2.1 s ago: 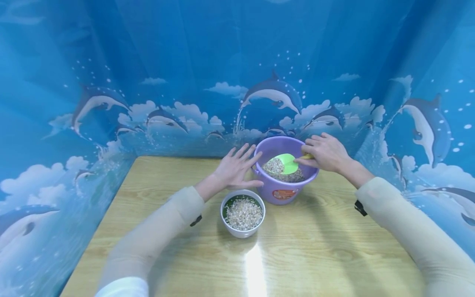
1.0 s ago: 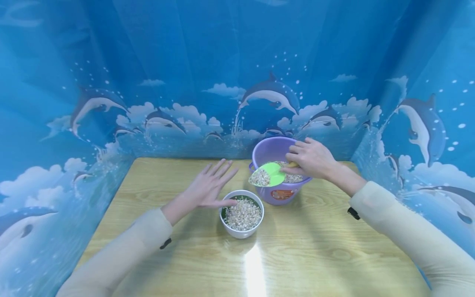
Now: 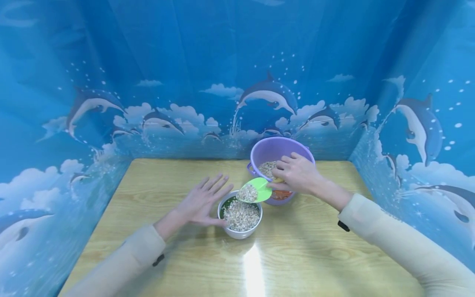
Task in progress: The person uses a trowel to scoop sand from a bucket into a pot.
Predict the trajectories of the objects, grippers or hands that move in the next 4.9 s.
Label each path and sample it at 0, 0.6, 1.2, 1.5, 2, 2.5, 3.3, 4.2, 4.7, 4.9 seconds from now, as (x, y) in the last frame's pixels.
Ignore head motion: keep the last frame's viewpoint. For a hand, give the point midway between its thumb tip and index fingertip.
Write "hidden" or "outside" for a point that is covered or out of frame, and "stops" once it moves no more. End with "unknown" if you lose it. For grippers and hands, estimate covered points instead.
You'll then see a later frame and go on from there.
green trowel with yellow handle: (261, 190) (256, 194) (254, 195) (252, 195) (248, 196) (246, 198) (250, 196) (260, 188) (268, 179) (270, 173)
right hand: (272, 183) (262, 186) (259, 187) (256, 185) (253, 187) (250, 189) (255, 187) (268, 179) (280, 173) (285, 169)

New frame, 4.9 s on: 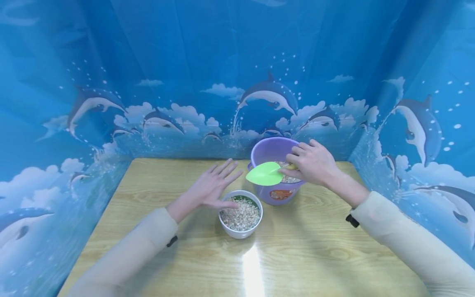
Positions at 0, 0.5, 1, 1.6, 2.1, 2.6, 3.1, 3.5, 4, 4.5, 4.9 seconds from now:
green trowel with yellow handle: (271, 173) (281, 163) (287, 160) (287, 162) (285, 164) (286, 164) (290, 163) (294, 159) (296, 158) (295, 158) (292, 162)
left hand: (242, 187) (248, 175) unknown
right hand: (286, 169) (295, 162) (300, 158) (300, 160) (296, 161) (296, 160) (296, 157) (298, 153) (301, 146) (301, 146) (298, 151)

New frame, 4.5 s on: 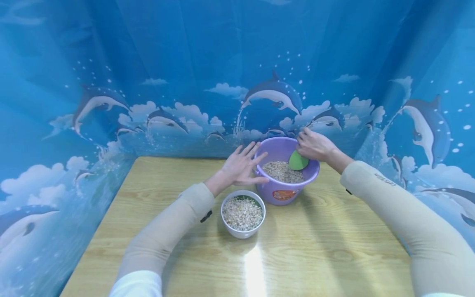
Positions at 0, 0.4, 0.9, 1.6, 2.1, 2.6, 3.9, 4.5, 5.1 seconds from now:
green trowel with yellow handle: (299, 158) (295, 162) (289, 168) (283, 171) (280, 171) (279, 171) (284, 168) (285, 167) (288, 166)
right hand: (304, 146) (302, 151) (292, 161) (286, 165) (283, 166) (284, 166) (293, 164) (295, 163) (299, 163)

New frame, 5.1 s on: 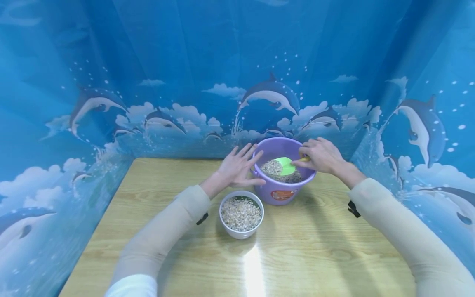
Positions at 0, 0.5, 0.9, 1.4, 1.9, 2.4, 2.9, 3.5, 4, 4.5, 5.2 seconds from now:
green trowel with yellow handle: (286, 166) (286, 166) (286, 166) (284, 170) (280, 177) (273, 185) (266, 192) (263, 192) (263, 191) (263, 190) (264, 186)
right hand: (297, 163) (297, 163) (298, 163) (296, 167) (291, 174) (285, 180) (277, 186) (270, 185) (269, 184) (266, 182) (269, 177)

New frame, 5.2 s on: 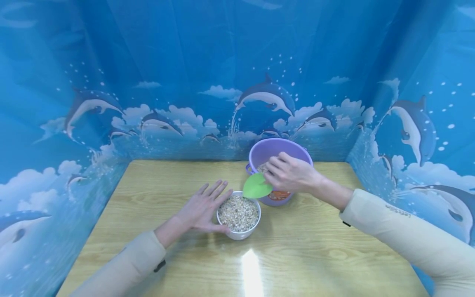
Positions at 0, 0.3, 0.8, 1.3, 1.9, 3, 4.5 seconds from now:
green trowel with yellow handle: (260, 186) (262, 186) (265, 184) (271, 177) (283, 162) stops
right hand: (266, 177) (270, 178) (277, 177) (284, 174) (298, 162) (297, 159) (290, 153)

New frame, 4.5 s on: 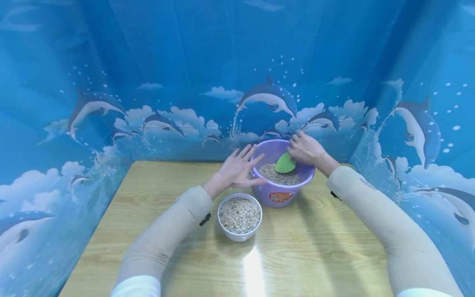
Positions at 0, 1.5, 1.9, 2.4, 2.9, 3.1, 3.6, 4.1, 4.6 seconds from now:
green trowel with yellow handle: (288, 162) (274, 170) (272, 172) (272, 172) (274, 172) (275, 172) (279, 171) (282, 169) (283, 168)
right hand: (292, 155) (279, 163) (277, 166) (278, 166) (282, 167) (283, 167) (289, 166) (294, 167) (298, 167)

